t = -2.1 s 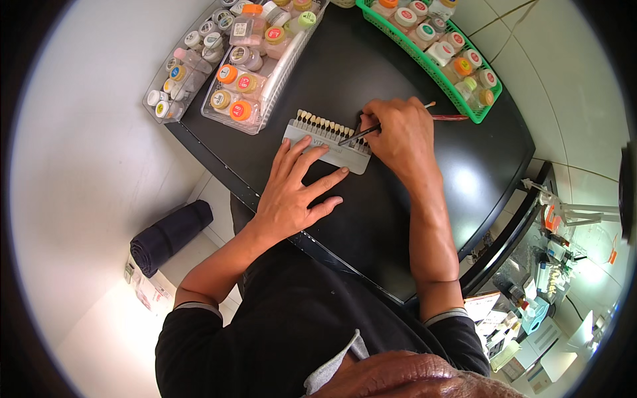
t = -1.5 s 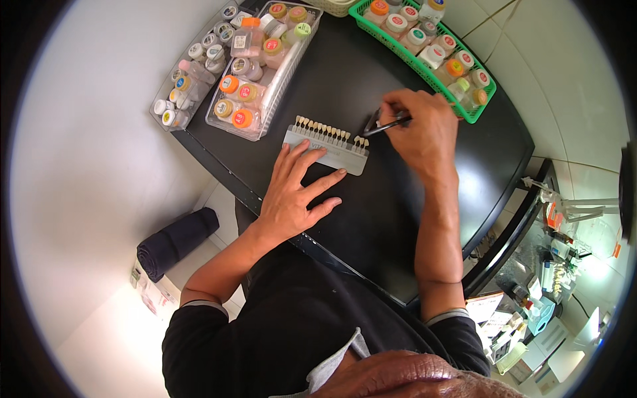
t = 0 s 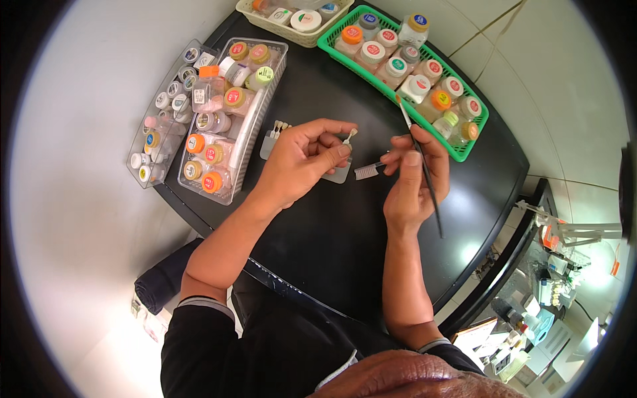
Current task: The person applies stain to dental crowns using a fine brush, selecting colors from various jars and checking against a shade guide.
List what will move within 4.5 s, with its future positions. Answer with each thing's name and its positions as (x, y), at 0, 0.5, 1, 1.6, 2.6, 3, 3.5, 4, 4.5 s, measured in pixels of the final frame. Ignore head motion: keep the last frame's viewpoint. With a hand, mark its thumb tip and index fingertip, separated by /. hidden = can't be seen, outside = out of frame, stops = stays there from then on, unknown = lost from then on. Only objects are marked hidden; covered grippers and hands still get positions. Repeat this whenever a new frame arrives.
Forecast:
fine brush with black handle: (422, 162) (426, 170) (427, 167) (427, 165) (403, 167) (390, 168) (394, 167) (425, 175) (420, 177)
tooth shade tab: (348, 139) (348, 141) (352, 150) (351, 152) (355, 151) (357, 156) (361, 157) (349, 145) (350, 143)
left hand: (349, 152)/(353, 131) (349, 150)/(352, 139) (352, 159)/(355, 147) (349, 161)/(353, 149) (350, 159)/(357, 150) (352, 161)/(358, 159) (350, 170)/(357, 154) (345, 155)/(354, 139) (345, 154)/(354, 138)
right hand: (429, 154)/(415, 131) (399, 152)/(397, 147) (396, 147)/(392, 149) (396, 148)/(392, 147) (387, 149)/(383, 134) (366, 157)/(363, 144) (373, 152)/(370, 142) (398, 160)/(389, 147) (380, 157)/(378, 155)

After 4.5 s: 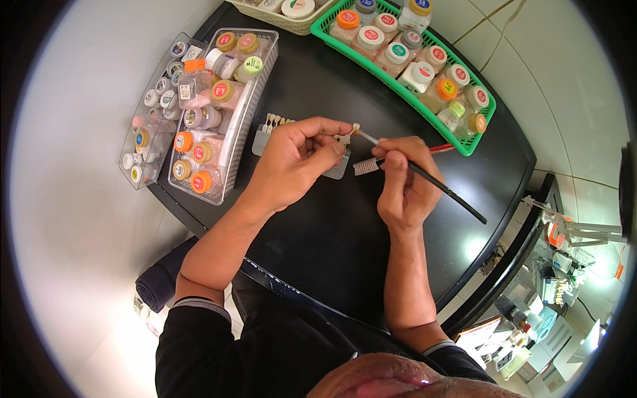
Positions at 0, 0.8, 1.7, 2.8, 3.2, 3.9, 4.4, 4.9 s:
right hand: (379, 151)/(377, 150) (400, 144)/(392, 144) (390, 148)/(385, 148) (387, 147)/(385, 147) (398, 144)/(393, 146) (387, 145)/(384, 147) (392, 145)/(386, 145) (400, 145)/(393, 147)

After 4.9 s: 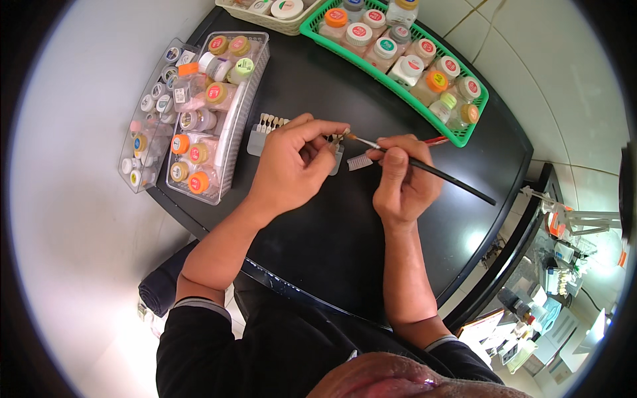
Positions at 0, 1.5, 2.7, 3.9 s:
right hand: (392, 139)/(386, 141) (387, 134)/(380, 137) (379, 142)/(376, 141) (390, 142)/(384, 145)

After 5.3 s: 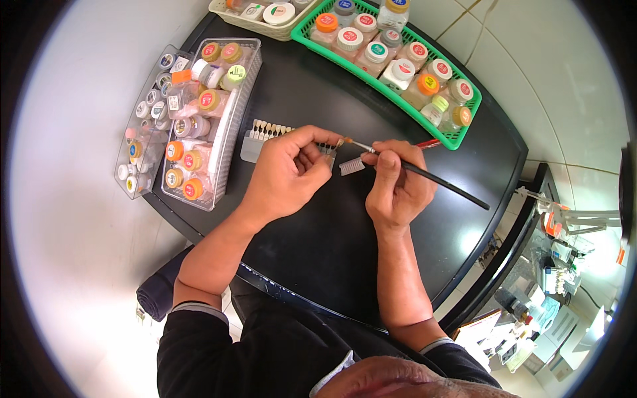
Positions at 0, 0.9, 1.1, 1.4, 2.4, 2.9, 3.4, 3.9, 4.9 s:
fine brush with black handle: (417, 170) (413, 168) (420, 162) (413, 169) (406, 164) (395, 149) (370, 108) (388, 110) (353, 112)
tooth shade tab: (331, 149) (327, 151) (329, 150) (331, 145) (329, 145) (303, 113) (300, 124) (319, 126) (322, 142)
left hand: (327, 162)/(338, 143) (319, 158)/(334, 138) (321, 159)/(334, 140) (322, 155)/(332, 142) (324, 153)/(332, 141) (302, 119)/(300, 102) (302, 126)/(306, 121) (310, 129)/(312, 118) (314, 171)/(292, 107)
right hand: (377, 143)/(377, 147) (376, 145)/(372, 147) (382, 140)/(377, 143) (372, 147)/(370, 149) (373, 142)/(368, 143) (380, 134)/(370, 119) (334, 119)/(321, 101) (349, 113)/(341, 105) (342, 123)/(341, 115)

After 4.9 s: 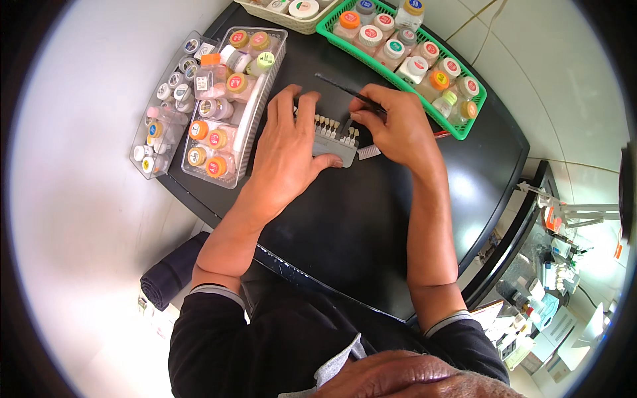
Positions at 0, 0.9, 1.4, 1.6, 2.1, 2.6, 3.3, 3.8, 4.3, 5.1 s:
fine brush with black handle: (370, 102) (357, 109) (354, 109) (356, 107) (368, 103) (357, 114) (358, 113) (375, 103) (372, 107) (386, 100)
tooth shade tab: (349, 134) (349, 134) (349, 134) (349, 134) (349, 134) (343, 133) (344, 133) (356, 128) (347, 115) (347, 116)
left hand: (331, 157)/(315, 96) (332, 161)/(310, 100) (335, 159)/(312, 102) (333, 160)/(313, 102) (334, 158)/(314, 103) (335, 162)/(310, 107) (333, 161)/(312, 105) (333, 162)/(309, 105) (332, 164)/(310, 103) (338, 116)/(341, 111)
right hand: (360, 113)/(359, 105) (353, 118)/(349, 111) (352, 124)/(349, 113) (348, 125)/(350, 113) (360, 115)/(360, 105) (357, 132)/(360, 126) (357, 128)/(358, 124) (365, 119)/(368, 116) (365, 123)/(363, 111) (364, 110)/(362, 103)

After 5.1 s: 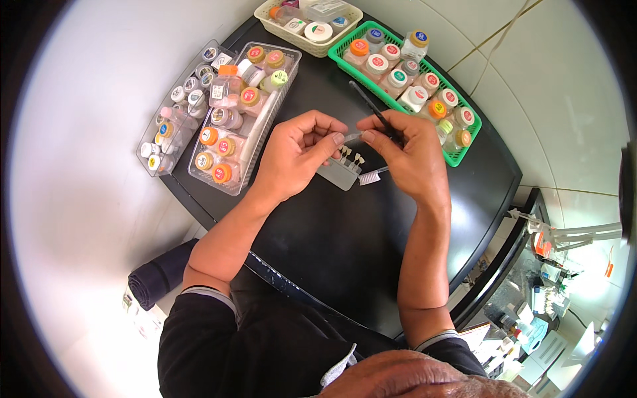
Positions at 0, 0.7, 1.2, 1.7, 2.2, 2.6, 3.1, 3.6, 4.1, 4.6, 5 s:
fine brush with black handle: (387, 125) (390, 133) (411, 127) (435, 119) (434, 121) (432, 116) (434, 116) (427, 117) (427, 114) (405, 109) (413, 108)
tooth shade tab: (351, 137) (354, 144) (355, 140) (349, 135) (351, 139) (353, 144) (353, 145) (351, 149) (350, 152) (350, 157) (351, 158)
left hand: (341, 138)/(344, 133) (344, 142)/(352, 142) (342, 147)/(352, 137) (345, 147)/(352, 129) (348, 150)/(356, 135) (347, 153)/(358, 140) (347, 154)/(357, 139) (347, 156)/(354, 143) (345, 163)/(354, 150) (344, 169)/(353, 151) (343, 173)/(353, 154)
right hand: (366, 134)/(364, 127) (372, 137)/(365, 131) (382, 123)/(375, 115) (402, 102)/(392, 114) (389, 110)/(389, 116) (387, 107)/(385, 116) (397, 103)/(395, 115) (381, 109)/(384, 120) (386, 106)/(387, 119) (365, 115)/(377, 127) (370, 110)/(380, 122)

